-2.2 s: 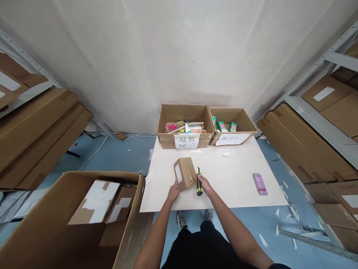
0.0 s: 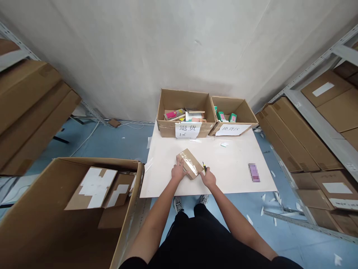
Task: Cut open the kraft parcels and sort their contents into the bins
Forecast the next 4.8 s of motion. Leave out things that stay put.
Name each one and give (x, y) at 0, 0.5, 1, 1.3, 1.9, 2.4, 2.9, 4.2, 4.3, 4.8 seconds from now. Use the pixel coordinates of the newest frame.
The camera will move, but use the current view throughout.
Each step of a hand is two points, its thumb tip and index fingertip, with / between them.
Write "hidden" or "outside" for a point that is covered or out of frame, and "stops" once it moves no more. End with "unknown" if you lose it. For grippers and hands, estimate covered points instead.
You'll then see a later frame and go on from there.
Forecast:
small kraft parcel box: (190, 164) (193, 166) stops
black and yellow utility knife: (205, 170) (214, 171) (216, 177) (219, 183) (211, 152) (214, 166) (215, 169) (216, 170) (216, 170) (214, 166)
left hand: (189, 172)/(184, 159) (192, 172)/(195, 162) (194, 172)/(194, 163) (194, 169)/(194, 161) (187, 171)/(190, 166) (197, 173)/(195, 160) (196, 172)/(195, 162) stops
right hand: (201, 170)/(205, 171) (211, 163)/(211, 167) (208, 168)/(209, 175) (211, 176)/(211, 182) (204, 154)/(207, 156) (205, 163)/(209, 166) (210, 162)/(210, 168) stops

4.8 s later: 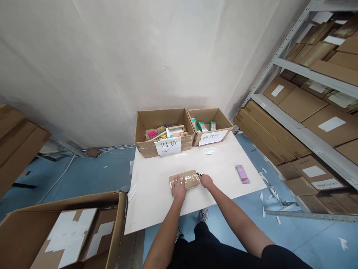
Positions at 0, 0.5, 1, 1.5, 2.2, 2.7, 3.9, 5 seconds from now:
small kraft parcel box: (184, 181) (184, 181) (184, 181) (186, 180) (191, 179) (193, 180) (194, 179) (196, 179)
black and yellow utility knife: (201, 178) (202, 182) (212, 194) (214, 171) stops
left hand: (186, 189)/(184, 178) (187, 189)/(185, 178) (186, 186)/(183, 177) (181, 180)/(177, 173) (186, 179)/(185, 187) (184, 180)/(185, 189) (203, 190)/(196, 190) (204, 196)/(197, 193)
right hand: (198, 175)/(200, 180) (200, 179)/(202, 185) (207, 185)/(208, 191) (217, 173)/(219, 171) (194, 176)/(196, 166) (199, 177)/(196, 168) (198, 174)/(194, 171) (191, 159)/(193, 156)

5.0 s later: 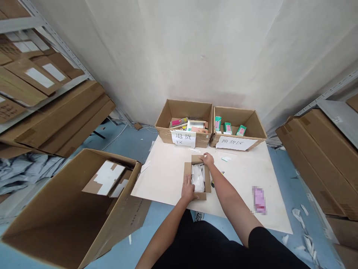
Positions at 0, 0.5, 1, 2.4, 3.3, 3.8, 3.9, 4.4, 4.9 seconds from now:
small kraft parcel box: (197, 179) (195, 179) (197, 179) (196, 179) (197, 180) (197, 180) (197, 181) (197, 181) (174, 169)
green and pink product carton: hidden hidden (194, 172) (194, 174) (195, 178) (195, 176) (196, 176) (202, 160) (209, 169)
left hand: (199, 199)/(194, 193) (199, 199)/(193, 188) (199, 199)/(195, 179) (199, 200)/(196, 181) (198, 200)/(197, 183) (197, 199)/(196, 185) (197, 198)/(196, 187) (194, 196)/(195, 191) (169, 184)/(171, 181)
right hand: (200, 157)/(203, 155) (196, 168)/(193, 165) (197, 181)/(196, 181) (196, 169)/(195, 167) (190, 175)/(194, 165) unknown

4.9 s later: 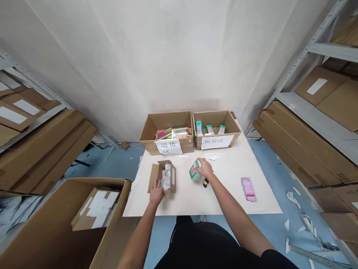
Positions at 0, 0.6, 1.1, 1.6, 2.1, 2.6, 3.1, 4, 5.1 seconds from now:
small kraft parcel box: (163, 178) (162, 178) (173, 178) stops
green and pink product carton: (196, 170) (191, 175) (193, 171) (191, 179) (197, 174) (195, 175) (195, 174) (197, 178) (197, 178)
white bottle with silver cap: hidden hidden hidden hidden (197, 172) (194, 173) (194, 172) (199, 158) (197, 152)
left hand: (162, 195)/(164, 192) (171, 181)/(169, 174) (191, 169)/(188, 161) (189, 184)/(193, 171) (197, 178)/(197, 164) (195, 178)/(195, 169) (195, 179)/(194, 166) (204, 160)/(192, 141) (204, 150)/(185, 127)
right hand: (197, 167)/(197, 160) (194, 171)/(195, 165) (199, 171)/(200, 162) (192, 184)/(190, 172) (200, 178)/(199, 170) (199, 174)/(197, 171) (195, 176)/(195, 170) (198, 153)/(199, 137) (194, 168)/(210, 144)

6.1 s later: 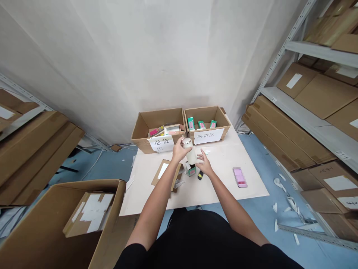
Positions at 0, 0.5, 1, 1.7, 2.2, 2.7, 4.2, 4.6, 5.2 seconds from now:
green and pink product carton: (191, 170) (190, 169) (190, 170) (189, 172) (187, 171) (190, 166) (202, 122) stops
white bottle with silver cap: (190, 151) (187, 156) (186, 157) (188, 162) (186, 169) (190, 163) hidden hidden hidden
left hand: (192, 148)/(185, 137) (191, 154)/(184, 147) (187, 155)/(181, 147) (190, 163)/(187, 155) unknown
right hand: (195, 164)/(200, 149) (189, 170)/(190, 163) unknown

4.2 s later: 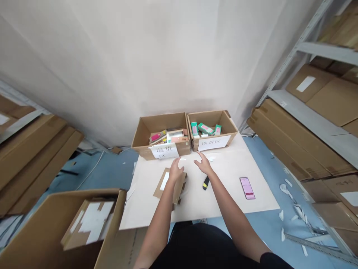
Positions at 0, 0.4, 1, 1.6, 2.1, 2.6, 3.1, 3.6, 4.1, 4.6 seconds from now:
small kraft parcel box: (170, 186) (171, 185) (168, 186) (177, 184) (221, 180) (311, 241) (277, 258) (277, 258) hidden hidden
left hand: (184, 168)/(182, 158) (183, 195)/(179, 185) (157, 200)/(160, 190) (167, 202)/(165, 186) (219, 197)/(219, 181) (322, 267)/(334, 247) (301, 237)/(308, 218) (220, 193)/(217, 176) (99, 236)/(84, 225) outside/(37, 267)
right hand: (194, 162)/(195, 153) (187, 194)/(187, 183) (170, 197)/(169, 182) (183, 197)/(180, 187) (238, 206)/(239, 193) outside (328, 255)/(339, 249) (230, 186)/(232, 175) (108, 225)/(104, 211) (62, 245)/(56, 235)

